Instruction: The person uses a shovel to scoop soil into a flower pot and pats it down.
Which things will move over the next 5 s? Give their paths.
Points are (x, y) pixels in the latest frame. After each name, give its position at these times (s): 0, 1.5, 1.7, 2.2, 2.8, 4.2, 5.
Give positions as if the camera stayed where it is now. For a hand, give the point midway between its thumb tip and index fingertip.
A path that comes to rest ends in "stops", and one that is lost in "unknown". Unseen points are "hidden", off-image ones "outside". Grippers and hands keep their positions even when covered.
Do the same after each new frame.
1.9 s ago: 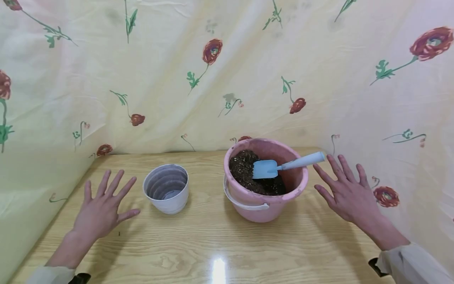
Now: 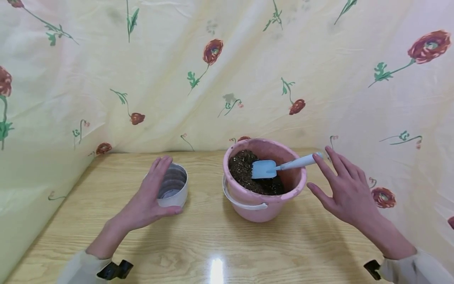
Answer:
left hand: (184, 185) (218, 171) (223, 170) (231, 167) (242, 164) stops
right hand: (320, 172) (308, 158) (308, 155) (301, 155) (296, 161) (296, 170) (298, 171)

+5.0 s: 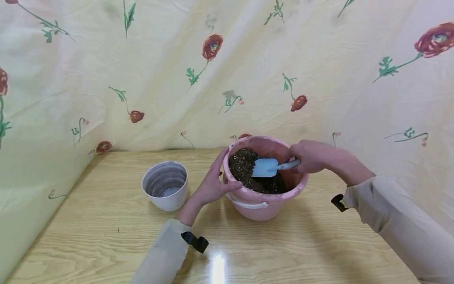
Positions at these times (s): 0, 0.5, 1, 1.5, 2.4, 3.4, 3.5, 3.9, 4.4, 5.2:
light blue plastic shovel: (281, 166) (280, 167) (282, 168) (288, 165) (278, 164) (270, 172) (270, 172) (270, 172) (268, 171) (266, 173)
right hand: (299, 170) (293, 171) (293, 170) (300, 167) (294, 166) (281, 175) (279, 175) (278, 175) stops

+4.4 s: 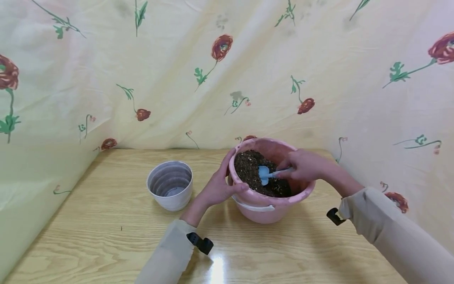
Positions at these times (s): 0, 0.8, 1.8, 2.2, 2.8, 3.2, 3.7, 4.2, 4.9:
light blue plastic shovel: (275, 174) (273, 176) (272, 177) (272, 175) (272, 173) (274, 173) (278, 169) (283, 160) (277, 159)
right hand: (284, 178) (282, 179) (280, 180) (280, 178) (281, 176) (285, 176) (289, 172) (295, 165) (288, 163)

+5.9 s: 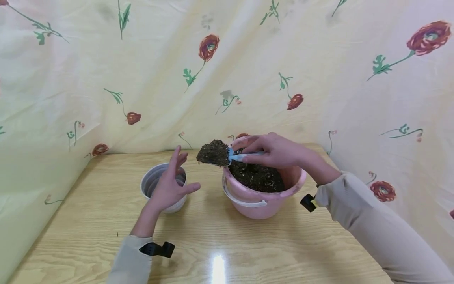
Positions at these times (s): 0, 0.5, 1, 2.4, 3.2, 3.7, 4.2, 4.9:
light blue plastic shovel: (238, 157) (217, 157) (200, 156) (186, 173) (184, 174) (182, 166) (180, 159) (198, 158)
left hand: (197, 165) (175, 166) (166, 170) unknown
right hand: (248, 161) (228, 161) (210, 158) (195, 176) (196, 177) (195, 166) (192, 153) (216, 160)

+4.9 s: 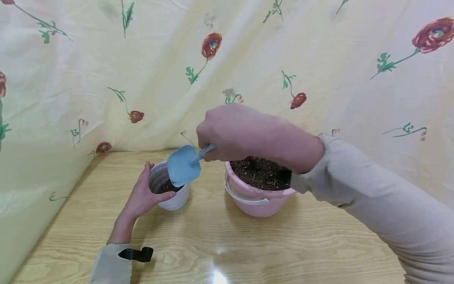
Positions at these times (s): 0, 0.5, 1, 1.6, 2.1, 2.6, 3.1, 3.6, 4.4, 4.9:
light blue plastic shovel: (201, 155) (218, 145) (245, 140) (272, 141) (283, 142) (284, 142) (286, 143) (281, 142) (264, 150) (264, 161)
left hand: (168, 176) (168, 176) (166, 174) (186, 168) (215, 164) (241, 160) (249, 161) (251, 161) (253, 161) (247, 160)
right hand: (219, 157) (245, 151) (270, 148) (297, 147) (308, 147) (307, 149) (306, 148) (301, 148) (277, 151) (279, 161)

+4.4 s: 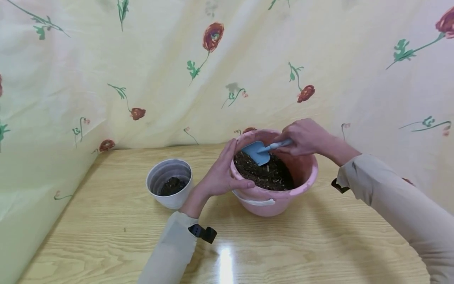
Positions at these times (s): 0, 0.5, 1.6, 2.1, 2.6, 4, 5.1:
light blue plastic shovel: (270, 148) (269, 160) (269, 166) (270, 167) (275, 164) (288, 157) (271, 155)
right hand: (284, 149) (285, 160) (283, 169) (284, 170) (292, 170) (302, 161) (287, 160)

